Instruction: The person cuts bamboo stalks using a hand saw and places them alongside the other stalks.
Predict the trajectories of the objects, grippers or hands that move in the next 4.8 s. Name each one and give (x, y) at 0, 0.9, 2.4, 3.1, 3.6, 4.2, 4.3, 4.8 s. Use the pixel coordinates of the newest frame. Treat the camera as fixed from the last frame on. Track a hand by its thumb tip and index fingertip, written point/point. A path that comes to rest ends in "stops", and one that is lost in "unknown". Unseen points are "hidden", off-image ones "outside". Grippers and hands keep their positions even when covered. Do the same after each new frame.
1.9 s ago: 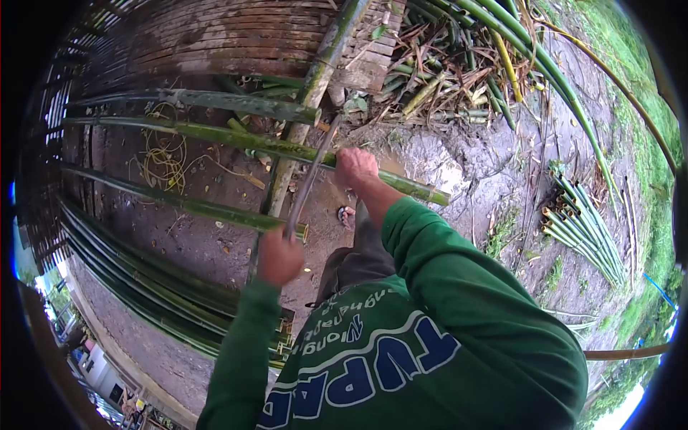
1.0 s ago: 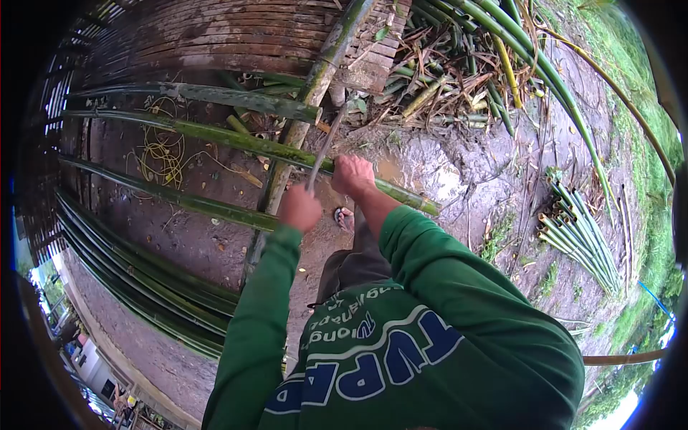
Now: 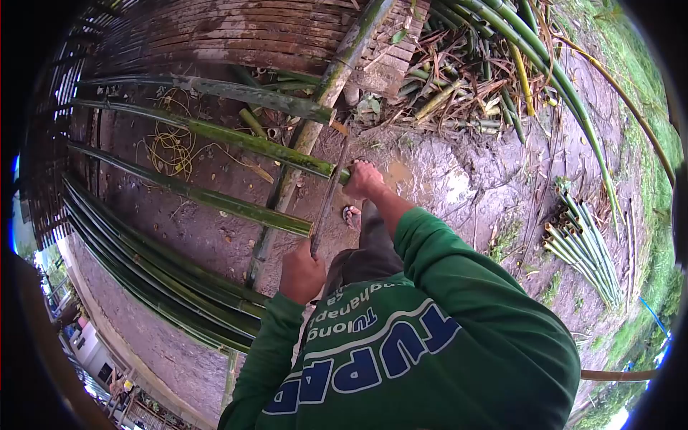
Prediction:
hand saw: (331, 191) (324, 246) (264, 346) (264, 333) (264, 336) (248, 337) (245, 336) (250, 327)
mossy green bamboo stalk: (215, 132) (124, 218) (124, 218) (124, 218) (124, 218) (124, 218) (124, 218) (140, 192)
dark green bamboo stalk: (183, 190) (183, 190) (183, 190) (183, 190) (160, 221) (155, 248) (148, 255) (148, 255)
short green bamboo offcut: (382, 191) (570, 7) hidden hidden hidden hidden hidden hidden
left hand: (318, 253)/(313, 248) (306, 298)/(299, 298) (303, 372)/(303, 379) (304, 361)/(306, 366) (305, 365)/(309, 371) (296, 367)/(298, 371) (289, 366)/(290, 368) (288, 353)/(290, 357)
right hand: (352, 185)/(354, 175) (539, 15)/outside (290, 262)/(280, 219) (276, 246)/(256, 224) (318, 280)/(302, 246) (262, 291)/(247, 274) (261, 289)/(244, 278) (304, 246)/(311, 224)

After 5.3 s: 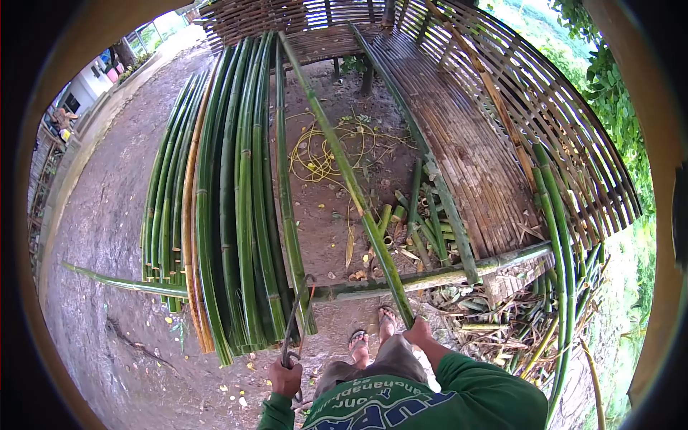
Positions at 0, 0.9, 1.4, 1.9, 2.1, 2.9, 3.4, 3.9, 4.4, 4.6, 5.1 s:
hand saw: (296, 320) (327, 309) (294, 301) (413, 285) (457, 275) hidden hidden hidden hidden hidden (467, 245)
mossy green bamboo stalk: (342, 161) (298, 161) stops
thick green bamboo stalk: (561, 279) (561, 279) (561, 279) (561, 279) (588, 290) (491, 363) (485, 352) (491, 360) (478, 296) (491, 290) (483, 245)
left hand: (296, 365)/(291, 367) (318, 354)/(312, 355) (279, 337)/(273, 333) (429, 298)/(418, 296) (467, 289)/(458, 287) (487, 280)/(482, 280) (470, 272)/(467, 272) (459, 262)/(457, 263) (445, 256)/(444, 258) (440, 254)/(440, 256) (469, 260)/(462, 258)
right hand: (402, 334)/(414, 322) (357, 347)/(354, 339) (491, 351)/(494, 350) (563, 300)/(572, 290) (565, 291)/(566, 289) (491, 342)/(494, 337) (479, 318)/(483, 312) (493, 388)/(499, 383) (505, 268)/(512, 261) (512, 299)/(521, 291) (500, 357)/(501, 353)

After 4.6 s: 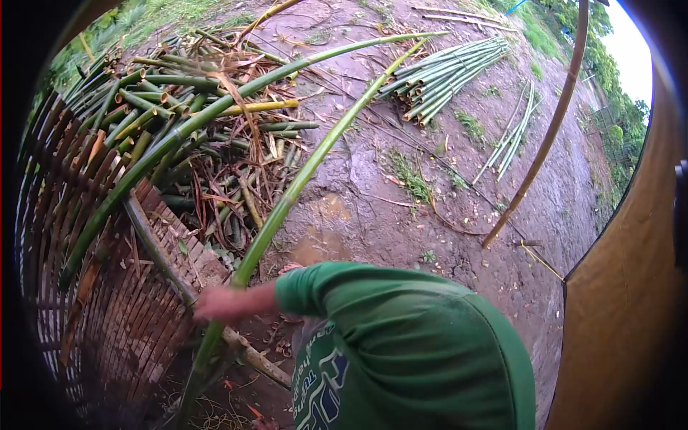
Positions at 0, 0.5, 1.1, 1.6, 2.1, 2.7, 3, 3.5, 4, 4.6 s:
hand saw: hidden (229, 409) (222, 423) outside outside outside outside (262, 403) (273, 379) (273, 365)
thick green bamboo stalk: (224, 312) (209, 343) (197, 377) (201, 400) (208, 413) (199, 408) (204, 405) (210, 399) (217, 391) (228, 389)
left hand: (246, 402)/(248, 403) (238, 402)/(240, 405) (237, 419)/(242, 421) outside outside outside outside (312, 426)/outside (314, 408)/(316, 413) (313, 397)/(315, 399)
right hand: (225, 319)/(210, 315) (280, 212)/(275, 212) (272, 256)/(255, 249) (259, 304)/(250, 297) (311, 317)/(297, 305) (299, 322)/(285, 312) (299, 323)/(292, 314) (293, 324)/(287, 317) (293, 321)/(289, 315) (302, 322)/(296, 316)

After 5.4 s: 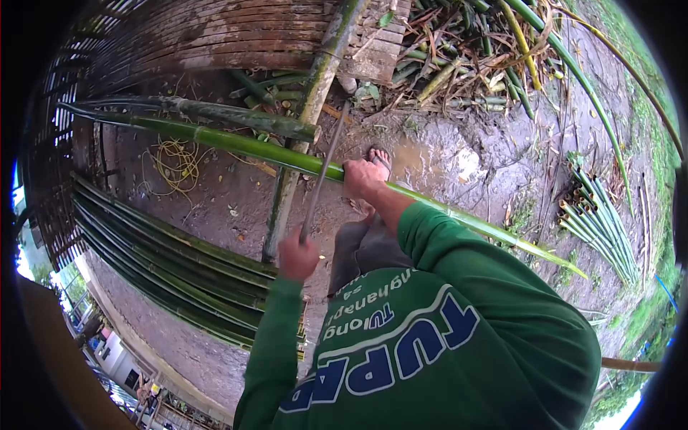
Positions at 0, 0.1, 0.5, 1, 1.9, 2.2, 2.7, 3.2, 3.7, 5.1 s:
hand saw: (324, 174) (329, 169) (329, 187) (326, 190) (316, 231) (326, 174) (326, 180) (322, 202) (308, 243) (278, 302)
thick green bamboo stalk: (231, 142) (234, 143) (216, 139) (208, 140) (204, 144) (206, 147) (212, 155) (209, 153) (212, 142) (178, 174)
left hand: (309, 239)/(307, 239) (315, 230)/(313, 229) (313, 246)/(312, 241) (314, 244)/(312, 232) (311, 295)/(304, 277) (319, 218)/(317, 215) (315, 229)/(315, 223) (312, 256)/(308, 245) (305, 299)/(302, 282) (296, 361)/(293, 367)
right hand: (351, 182)/(352, 176) (351, 185)/(351, 180) (347, 195)/(346, 187) (342, 201)/(343, 191) (340, 207)/(341, 195) (337, 206)/(341, 195) (338, 205)/(341, 186) (340, 208)/(344, 193) (343, 198)/(349, 184) (382, 199)/(379, 165)

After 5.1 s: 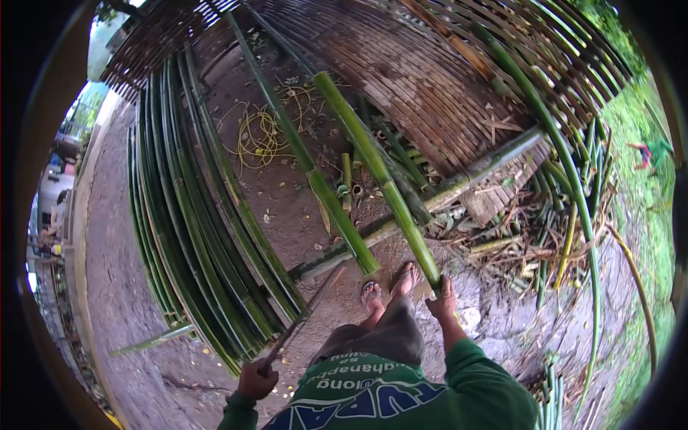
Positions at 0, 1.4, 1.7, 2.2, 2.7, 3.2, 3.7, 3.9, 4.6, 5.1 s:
hand saw: (304, 315) (291, 255) (286, 241) (305, 269) (338, 270) (403, 255) (430, 227) (416, 239) (417, 254) (422, 253)
yellow-green bamboo stalk: (382, 177) (300, 160) (310, 143) (334, 150) (366, 171) (363, 164) (365, 168) (364, 169) (363, 177) (339, 190)
short yellow-green bamboo offcut: hidden hidden hidden hidden hidden (457, 285) (460, 280) (461, 280) (463, 288) (434, 303)
left hand: (276, 374)/(266, 377) (288, 308)/(284, 308) (285, 300)/(280, 301) (300, 330)/(295, 330) (309, 331)/(300, 333) (353, 300)/(346, 301) (386, 261)/(382, 263) (366, 278)/(363, 279) (370, 295)/(367, 294) (393, 281)/(389, 279)
right hand: (426, 298)/(444, 274) (405, 317)/(412, 305) (391, 272)/(399, 263) (418, 312)/(439, 288) (442, 297)/(449, 292) (436, 257)/(438, 251) (436, 255)/(435, 253) (439, 259)/(437, 255) (439, 266)/(438, 263) (412, 286)/(411, 283)

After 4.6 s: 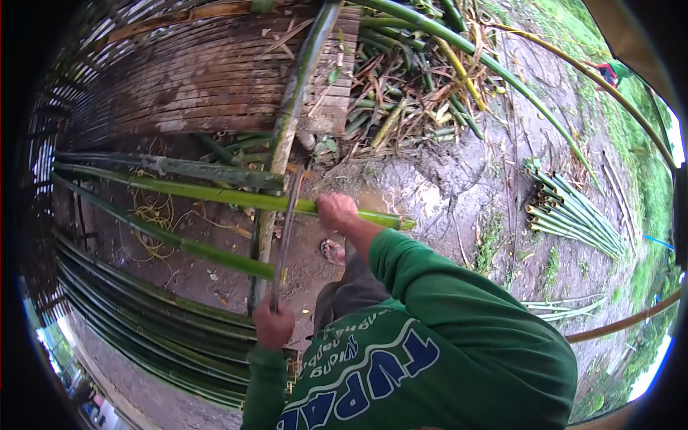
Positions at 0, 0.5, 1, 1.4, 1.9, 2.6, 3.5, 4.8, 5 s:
hand saw: (286, 234) (291, 228) (283, 263) (298, 216) (291, 240) (299, 234) (240, 351) (245, 367) (257, 384)
thick green bamboo stalk: (156, 232) (156, 232) (156, 232) (156, 232) (156, 232) (156, 232) (156, 232) (158, 272) (179, 302)
yellow-green bamboo stalk: (220, 195) (217, 222) (216, 222) (216, 222) (215, 222) (178, 211) (178, 211) (155, 255) (179, 287)
short yellow-green bamboo offcut: (360, 216) (359, 246) (359, 247) (359, 245) (361, 244) (365, 217) (380, 128) stops
left hand: (280, 304)/(279, 305) (289, 274)/(286, 275) (279, 322)/(278, 316) (292, 265)/(289, 267) (285, 286)/(284, 286) (305, 267)/(303, 269) (288, 392)/(288, 400) (294, 396)/(297, 402) (296, 405)/(298, 410)
right hand: (327, 213)/(326, 210) (326, 245)/(324, 242) (326, 245)/(323, 241) (324, 246)/(322, 243) (324, 248)/(323, 244) (361, 233)/(363, 223) (264, 279)/(253, 230) (272, 306)/(249, 275) (277, 337)/(259, 310)

